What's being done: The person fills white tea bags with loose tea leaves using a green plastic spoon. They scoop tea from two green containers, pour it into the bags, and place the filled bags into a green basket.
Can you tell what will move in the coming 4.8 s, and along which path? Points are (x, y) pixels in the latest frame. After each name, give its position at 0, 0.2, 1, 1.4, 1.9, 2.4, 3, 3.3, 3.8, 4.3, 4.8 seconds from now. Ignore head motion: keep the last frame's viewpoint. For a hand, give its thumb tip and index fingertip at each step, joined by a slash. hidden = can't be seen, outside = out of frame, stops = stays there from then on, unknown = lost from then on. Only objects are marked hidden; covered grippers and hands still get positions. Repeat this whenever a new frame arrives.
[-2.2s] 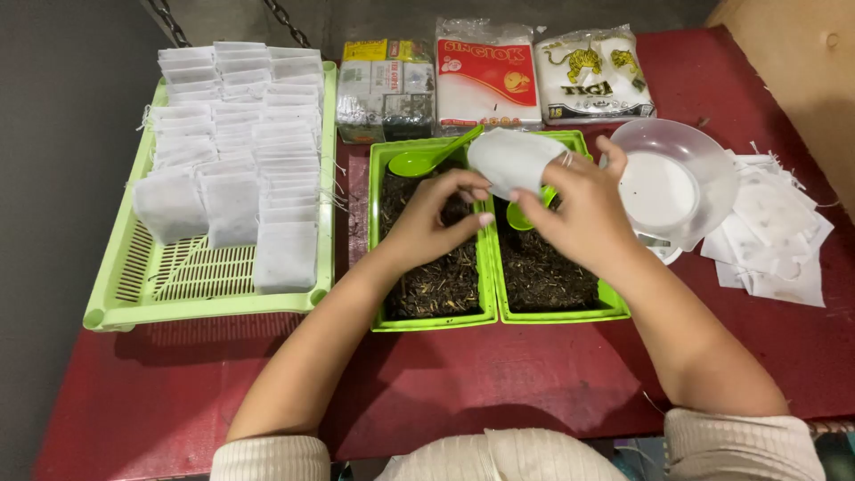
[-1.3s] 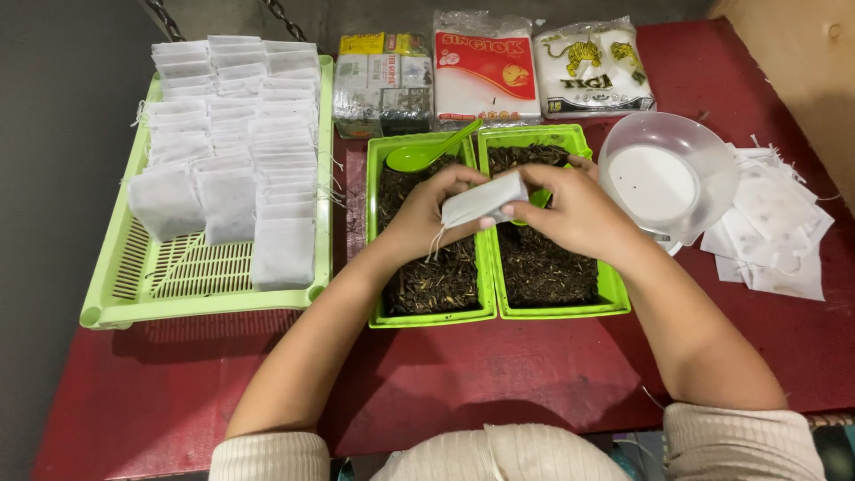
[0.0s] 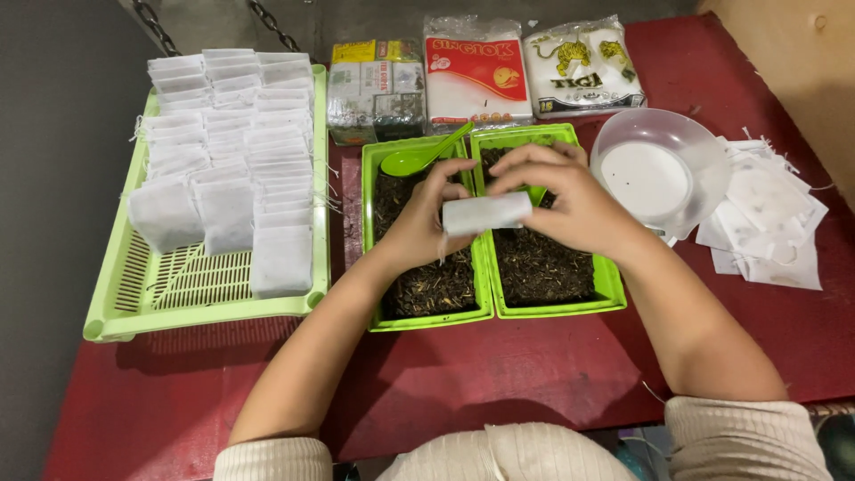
white filled tea bag: (486, 214) (493, 205) (620, 134) (647, 151) (652, 164) (652, 164) (652, 164) (652, 164) (652, 164) (651, 169) (608, 146)
left hand: (479, 232)/(475, 166) (483, 237)/(485, 189) (487, 233)/(490, 193) (491, 234)/(493, 217) (491, 234)/(492, 222) (491, 235)/(492, 225) (491, 237)/(493, 226) (491, 237)/(491, 226) (490, 237)/(492, 227) (491, 239)/(493, 228) (489, 228)/(494, 208)
right hand: (502, 213)/(491, 191) (510, 188)/(511, 182) (651, 110)/(652, 108) (689, 122)/(688, 122) (746, 109)/(739, 113) (771, 117)/(763, 124) (739, 123)/(734, 118) (729, 126)/(720, 121) (681, 153)/(690, 144) (690, 157)/(690, 157) (636, 151)/(641, 153)

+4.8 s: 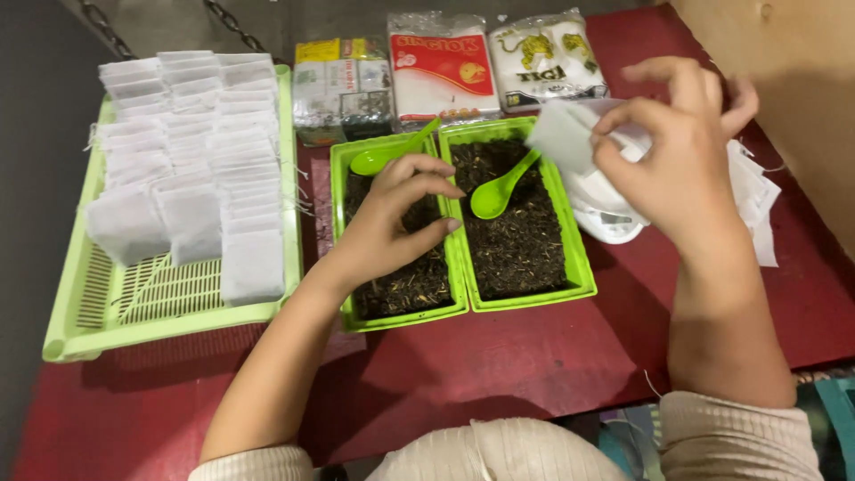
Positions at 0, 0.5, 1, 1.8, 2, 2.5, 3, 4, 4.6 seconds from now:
white filled tea bag: (568, 136) (400, 215) (375, 194) (180, 232) (174, 237) (196, 236) (192, 231) (182, 229) (188, 236)
left hand: (456, 222)/(459, 201) (393, 197)/(387, 153) (378, 214)/(376, 204) (154, 256)/(160, 266) (158, 274)/(158, 281) (181, 266)/(174, 261) (172, 268)/(157, 264) (157, 265)/(153, 239) (295, 257)/(288, 202)
right hand: (595, 140)/(600, 141) (414, 212)/(407, 163) (388, 182)/(395, 180) (192, 211)/(205, 203) (185, 216)/(195, 212) (203, 200)/(211, 198) (205, 196)/(211, 187) (210, 256)/(200, 238) (342, 230)/(325, 188)

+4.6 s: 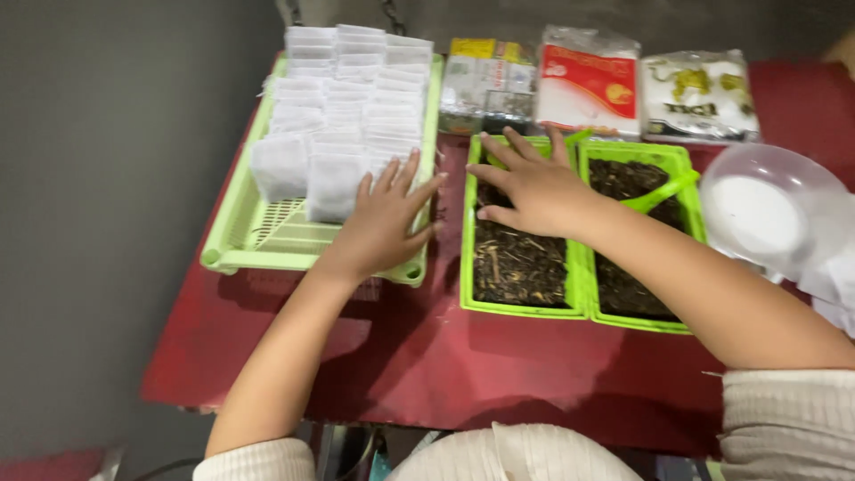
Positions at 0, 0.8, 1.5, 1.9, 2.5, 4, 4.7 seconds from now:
white tea bag: hidden outside outside (647, 134) (619, 179) (620, 202) (629, 240)
left hand: (441, 229)/(445, 178) (672, 302)/(692, 227) (639, 251)/(648, 190) (619, 136)/(623, 124) (616, 179)/(604, 184) (601, 206)/(652, 182) (636, 229)/(616, 225)
right hand: (482, 216)/(473, 174) outside outside (668, 155)/(695, 144) (640, 202)/(645, 185) (630, 217)/(635, 210) (670, 251)/(674, 247)

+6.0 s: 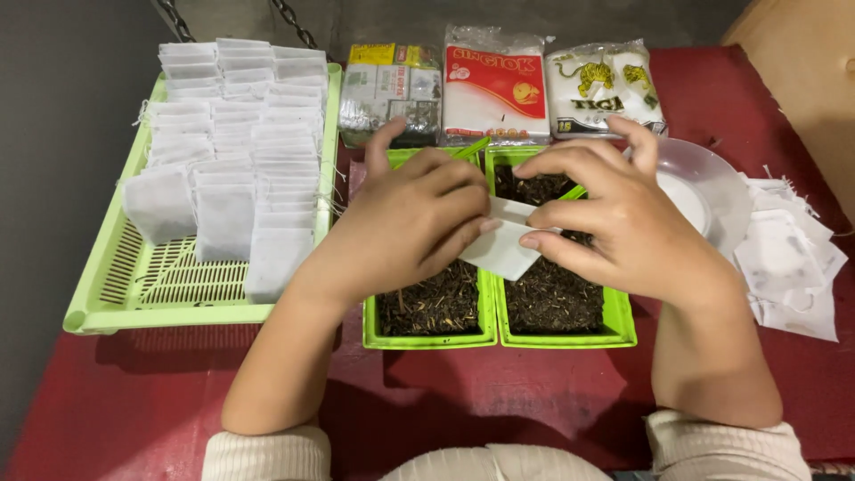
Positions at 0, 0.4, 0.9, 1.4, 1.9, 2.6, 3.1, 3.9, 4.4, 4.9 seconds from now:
white tea bag: (505, 240) (481, 253) (496, 229) (513, 219) (490, 227) (492, 233) (492, 233) (446, 177) (427, 176) (429, 177)
green plastic spoon: (569, 196) (569, 196) (569, 196) (569, 196) (569, 196) (569, 196) (569, 196) (548, 220) (544, 219) (539, 218)
left hand: (487, 223)/(483, 212) (473, 203)/(472, 221) (493, 256)/(492, 244) (513, 281)/(510, 135) (505, 267)/(492, 122) (494, 267)/(524, 152) (492, 267)/(524, 157) (465, 198)/(442, 112) (448, 178)/(418, 119) (453, 185)/(426, 122)
right hand: (521, 239)/(540, 240) (536, 261)/(523, 250) (521, 254)/(520, 246) (512, 236)/(516, 241) (511, 245)/(502, 250) (508, 249)/(505, 214) (510, 232)/(518, 234) (587, 202)/(582, 187) stops

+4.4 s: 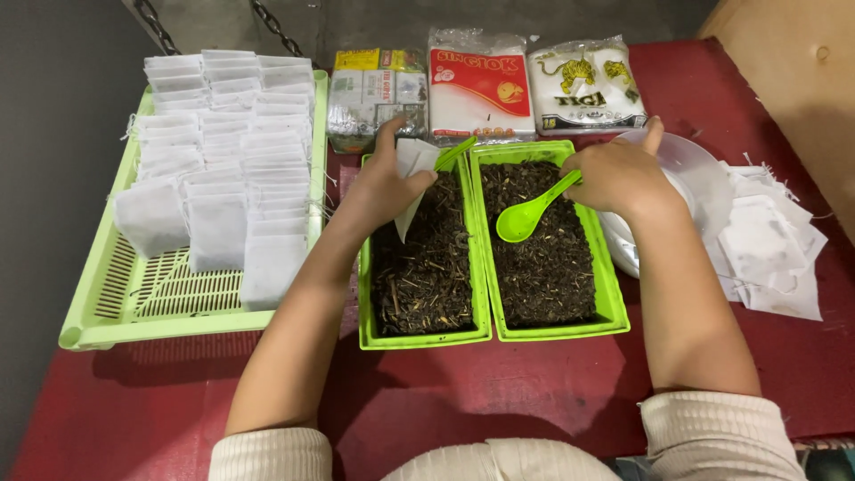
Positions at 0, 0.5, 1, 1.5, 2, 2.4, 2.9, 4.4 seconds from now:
white tea bag: (415, 175) (417, 176) (422, 175) (451, 182) (453, 187) (458, 185) (456, 181) (469, 200)
green plastic spoon: (532, 212) (527, 211) (532, 216) (556, 250) (551, 233) (547, 219) (531, 211) (550, 172)
left hand: (436, 176)/(404, 120) (441, 183)/(412, 122) (438, 183)/(416, 126) (466, 201)/(463, 140) (466, 209)/(466, 143) (467, 208)/(469, 145) (466, 206)/(466, 143) (478, 231)/(486, 179)
right hand: (569, 193)/(568, 180) (566, 193)/(568, 185) (563, 199)/(565, 197) (565, 222)/(596, 225) (560, 204)/(581, 199) (560, 193)/(566, 187) (556, 185)/(551, 172) (604, 141)/(600, 137)

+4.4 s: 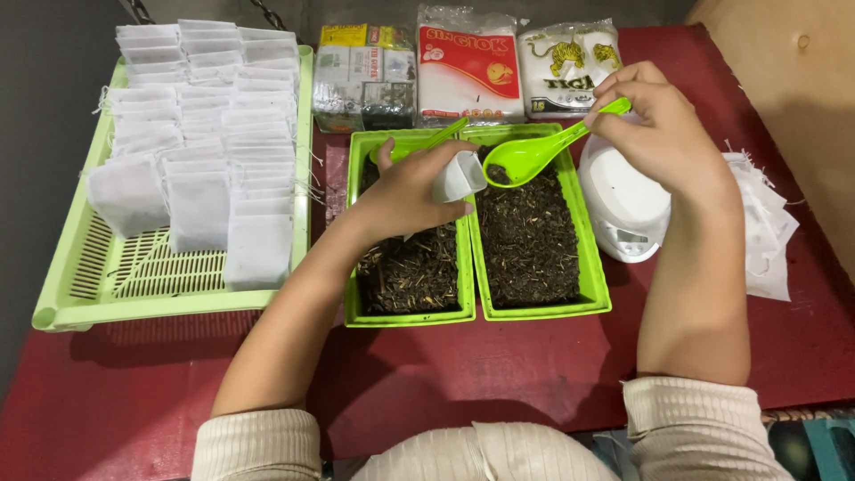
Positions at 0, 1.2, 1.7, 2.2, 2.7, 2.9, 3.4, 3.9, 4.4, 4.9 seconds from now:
white tea bag: (460, 179) (435, 150) (416, 130) (424, 136) (430, 141) (434, 143) (465, 170) (459, 173) (437, 147) (426, 142)
green plastic spoon: (541, 150) (519, 95) (526, 188) (516, 193) (525, 195) (544, 174) (550, 130) (507, 127) (542, 203) (529, 199)
left hand: (468, 211)/(477, 158) (457, 171)/(447, 115) (442, 149)/(428, 100) (447, 156)/(435, 108) (451, 175)/(443, 115) (453, 169)/(449, 119) (478, 201)/(482, 146) (476, 195)/(476, 128) (452, 171)/(453, 122) (449, 168)/(447, 111)
right hand: (594, 121)/(590, 117) (594, 106)/(595, 101) (543, 155)/(557, 149) (534, 163)/(540, 156) (548, 158)/(553, 152) (585, 136)/(584, 141) (609, 104)/(612, 100) (544, 126)/(560, 125) (572, 176)/(579, 164) (565, 176)/(569, 170)

